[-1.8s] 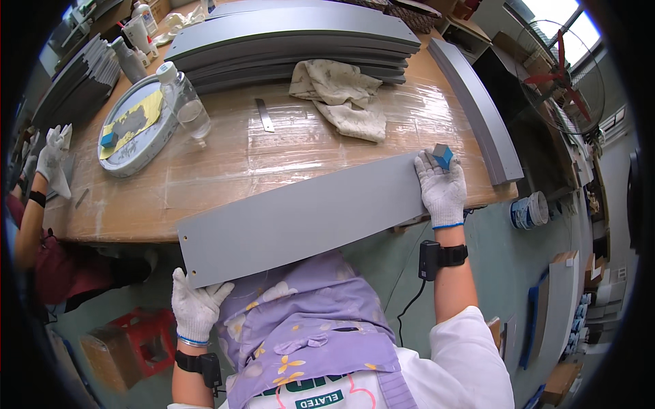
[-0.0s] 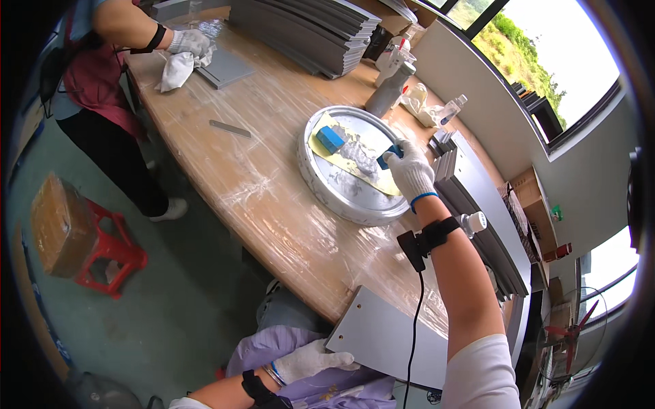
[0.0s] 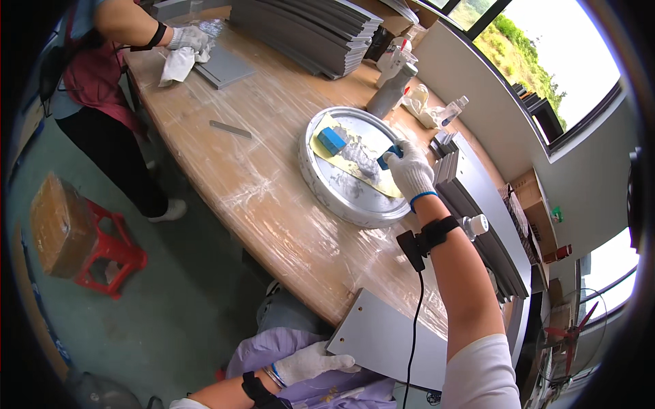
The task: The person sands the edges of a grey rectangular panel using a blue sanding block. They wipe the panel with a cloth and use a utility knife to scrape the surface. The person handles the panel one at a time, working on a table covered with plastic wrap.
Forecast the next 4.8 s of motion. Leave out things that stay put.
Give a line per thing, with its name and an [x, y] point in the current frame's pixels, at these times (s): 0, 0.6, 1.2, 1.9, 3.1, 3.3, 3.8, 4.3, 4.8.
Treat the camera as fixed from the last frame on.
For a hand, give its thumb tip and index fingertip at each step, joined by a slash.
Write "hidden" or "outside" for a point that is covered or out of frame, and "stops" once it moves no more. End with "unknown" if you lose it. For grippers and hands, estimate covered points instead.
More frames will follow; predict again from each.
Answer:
grey rectangular panel: [424, 355] [421, 353] [423, 354] [427, 352] [412, 353] [413, 355] [412, 356] [411, 356] [402, 373]
blue sanding block: [389, 157] [380, 154] [382, 161] [397, 170] [373, 278] [371, 278] [370, 277] [365, 282] [342, 328]
right hand: [388, 156]/[399, 143] [379, 151]/[388, 138] [380, 162]/[390, 149] [412, 169]/[402, 168] [381, 285]/[372, 257] [380, 285]/[370, 258] [380, 287]/[363, 261] [380, 287]/[361, 262] [362, 332]/[336, 304]

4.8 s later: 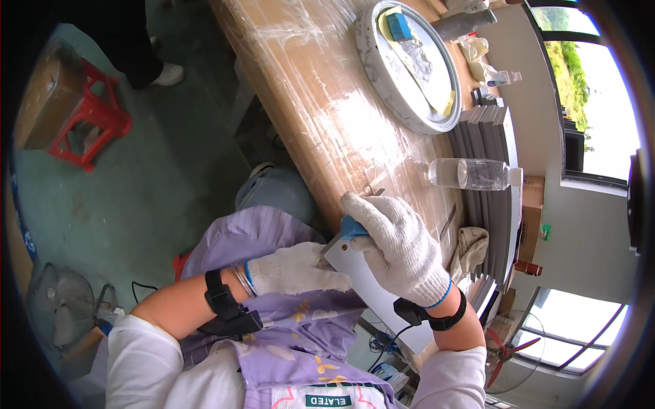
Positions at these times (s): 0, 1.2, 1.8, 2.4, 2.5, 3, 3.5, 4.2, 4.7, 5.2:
grey rectangular panel: [391, 307] [412, 299] [411, 300] [405, 295] [396, 290] [378, 275] [366, 273] [378, 288] [375, 290] [376, 294]
blue sanding block: [352, 227] [424, 194] [415, 211] [441, 203] [436, 207] [393, 186] [392, 187] [411, 243] [433, 281] [447, 312]
left hand: [349, 284]/[345, 278] [355, 302]/[352, 293] [358, 303]/[351, 295] [347, 297]/[347, 284] [334, 287]/[337, 275] [345, 278]/[346, 276] [333, 279]/[339, 274] [333, 275]/[343, 275] [325, 267]/[331, 266] [322, 257]/[327, 258]
right hand: [371, 239]/[357, 192] [429, 208]/[438, 170] [417, 228]/[421, 193] [439, 217]/[455, 182] [438, 217]/[452, 183] [397, 192]/[404, 160] [394, 196]/[399, 164] [417, 251]/[424, 225] [435, 284]/[444, 266] [448, 311]/[455, 300]

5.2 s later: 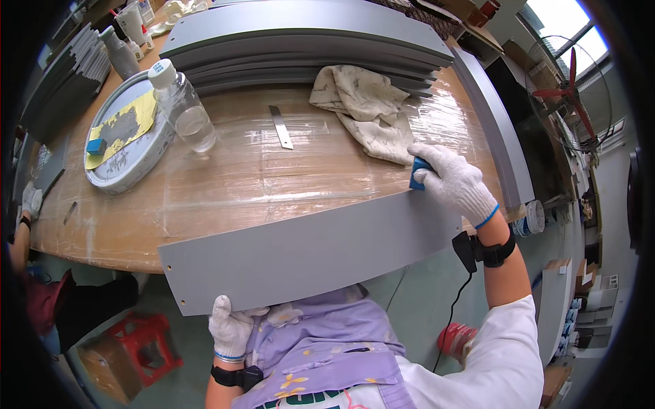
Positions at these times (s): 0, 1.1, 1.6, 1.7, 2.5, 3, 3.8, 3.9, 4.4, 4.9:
grey rectangular panel: [325, 251] [341, 242] [336, 245] [336, 246] [332, 244] [332, 244] [330, 244] [330, 242] [337, 237] [334, 237]
blue sanding block: [420, 173] [459, 165] [435, 176] [435, 175] [439, 175] [435, 164] [441, 171] [457, 168] [464, 180] [459, 182]
left hand: [217, 295]/[237, 283] [209, 293]/[228, 293] [207, 293]/[228, 294] [207, 293]/[227, 294] [208, 294]/[226, 292] [208, 294]/[226, 290] [200, 293]/[220, 291] [201, 294]/[219, 289] [245, 284]/[266, 277] [248, 281]/[272, 282]
right hand: [418, 172]/[412, 151] [458, 169]/[452, 146] [440, 182]/[433, 156] [440, 182]/[432, 156] [443, 181]/[435, 157] [438, 169]/[436, 141] [447, 171]/[440, 151] [459, 168]/[454, 149] [474, 181]/[469, 168] [463, 185]/[463, 165]

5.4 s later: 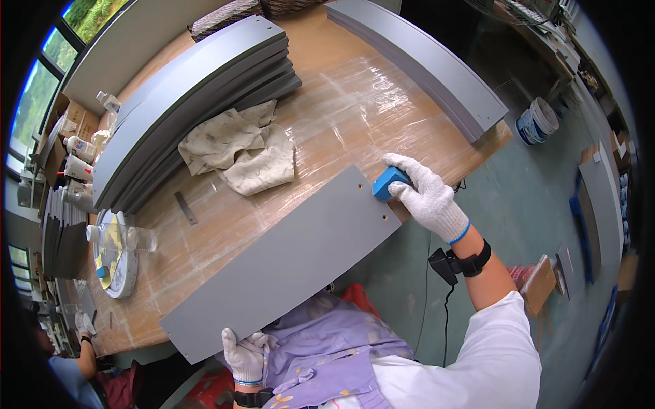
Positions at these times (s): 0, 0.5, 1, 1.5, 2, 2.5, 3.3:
grey rectangular panel: [287, 264] [286, 263] [293, 269] [278, 262] [263, 259] [275, 259] [302, 254]
blue sanding block: [390, 184] [438, 236] [432, 255] [433, 241] [423, 242] [432, 240] [449, 226]
left hand: [221, 327]/[240, 321] [220, 328]/[231, 322] [220, 328]/[234, 324] [205, 327]/[221, 323] [194, 326]/[213, 325] [203, 327]/[222, 322] [229, 321]/[243, 315]
right hand: [393, 185]/[390, 159] [438, 244]/[450, 214] [426, 264]/[446, 242] [443, 242]/[439, 226] [425, 248]/[430, 222] [429, 247]/[441, 224] [437, 233]/[463, 217]

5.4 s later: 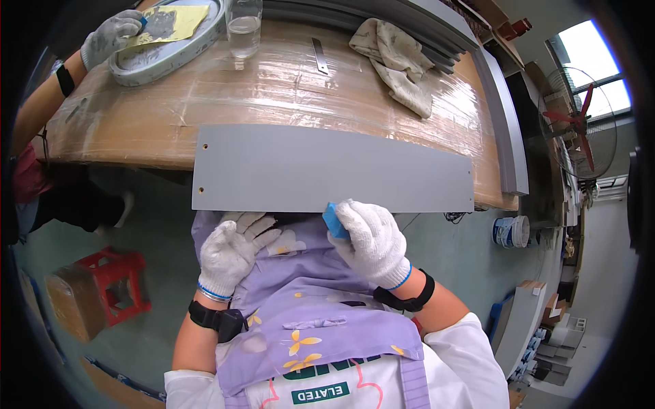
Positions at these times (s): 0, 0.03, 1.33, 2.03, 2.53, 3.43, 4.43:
grey rectangular panel: [338, 171] [336, 170] [312, 160] [321, 164] [336, 170] [354, 173] [312, 170]
blue sanding block: [336, 222] [325, 220] [244, 218] [213, 220] [449, 216] [474, 220] hidden
left hand: [221, 227]/[240, 214] [223, 226]/[242, 212] [226, 207]/[270, 201] [246, 218]/[267, 200] [207, 205]/[254, 196] [198, 206]/[232, 194] [219, 198]/[272, 198]
right hand: [337, 233]/[339, 207] [334, 233]/[334, 207] [268, 235]/[235, 202] [245, 236]/[208, 205] [444, 223]/[456, 206] [470, 223]/[486, 216] [173, 70]/[168, 37]

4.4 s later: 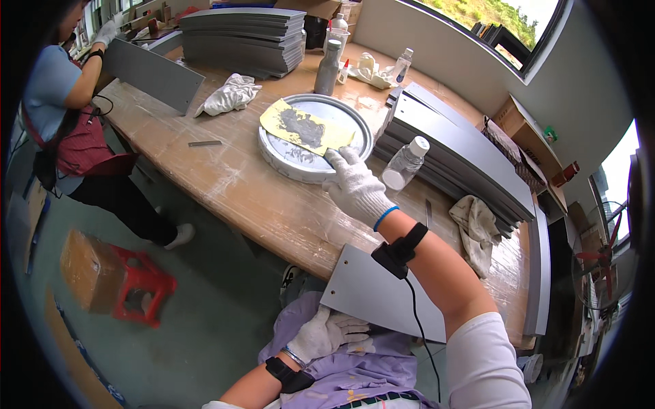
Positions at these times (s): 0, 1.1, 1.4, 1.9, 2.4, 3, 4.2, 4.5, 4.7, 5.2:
grey rectangular panel: [401, 302] [419, 300] [413, 296] [363, 288] [351, 282] [345, 295] [354, 272] [352, 272] [362, 272] [348, 278]
stained off-white cloth: [475, 230] [489, 231] [478, 275] [375, 296] [367, 291] [359, 298] [397, 289] [389, 294] [388, 303] [372, 292]
left hand: [324, 299]/[362, 312] [341, 318]/[361, 312] [343, 317]/[360, 310] [356, 307]/[364, 301] [363, 306]/[367, 301] [365, 308]/[366, 303] [362, 303]/[365, 296] [361, 303]/[364, 295] [361, 298]/[364, 291] [359, 295]/[361, 291]
right hand: [331, 187]/[333, 153] [496, 213]/[496, 211] [486, 242]/[479, 213] [370, 274]/[357, 250] [364, 249]/[350, 230] [346, 286]/[330, 270] [400, 248]/[405, 217] [395, 263]/[394, 226] [382, 264]/[376, 244] [362, 252]/[358, 237]

